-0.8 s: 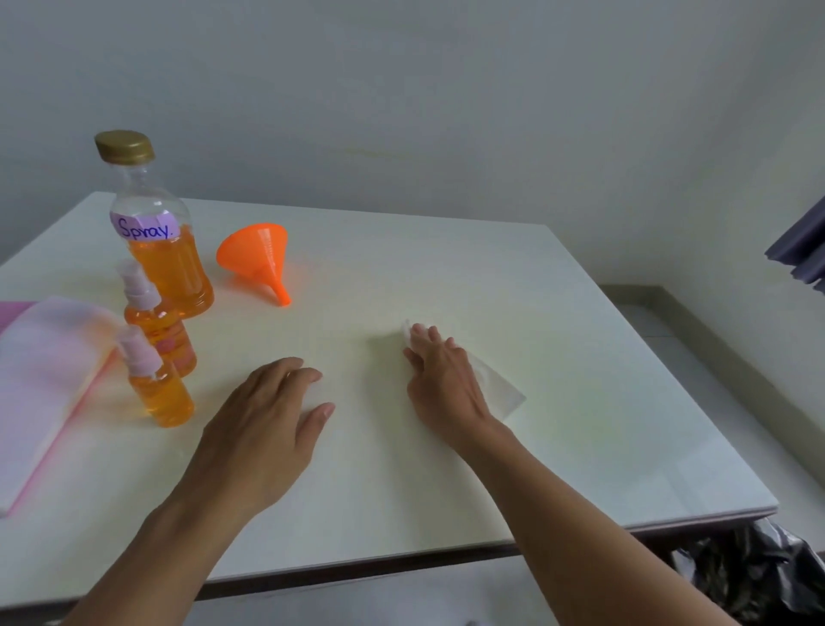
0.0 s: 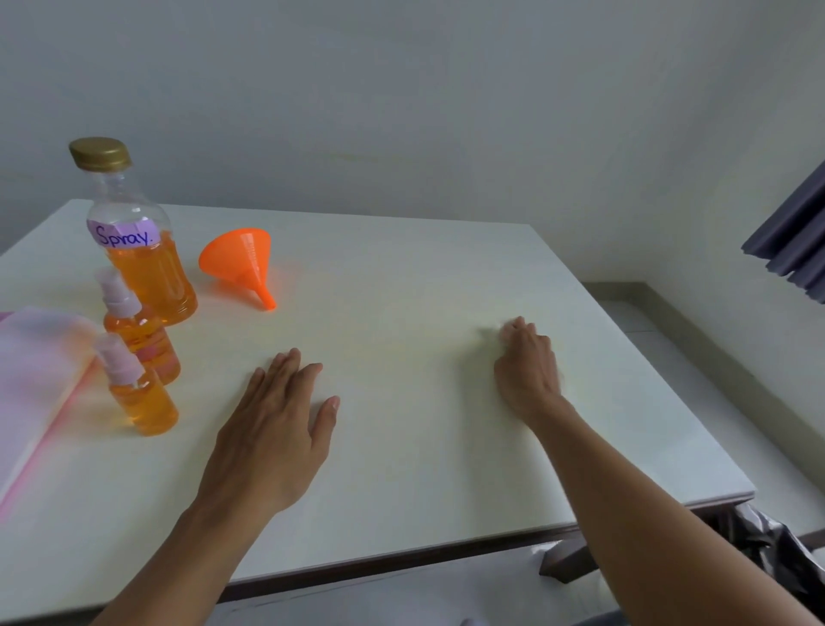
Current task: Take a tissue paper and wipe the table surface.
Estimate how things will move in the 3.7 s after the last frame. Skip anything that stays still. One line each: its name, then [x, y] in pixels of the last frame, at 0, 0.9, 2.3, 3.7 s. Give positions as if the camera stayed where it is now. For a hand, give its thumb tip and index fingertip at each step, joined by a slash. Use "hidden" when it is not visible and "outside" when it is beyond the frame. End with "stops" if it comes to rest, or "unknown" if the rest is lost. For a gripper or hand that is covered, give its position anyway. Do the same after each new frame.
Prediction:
white tissue paper: [557, 374] [536, 339] [455, 357] [540, 390]
left hand: [332, 395]/[317, 351] [333, 389]/[310, 342] [302, 388]/[290, 345] [393, 425]/[405, 385]
right hand: [525, 358]/[514, 340] [577, 376]/[535, 333] [500, 369]/[462, 334] [568, 368]/[541, 371]

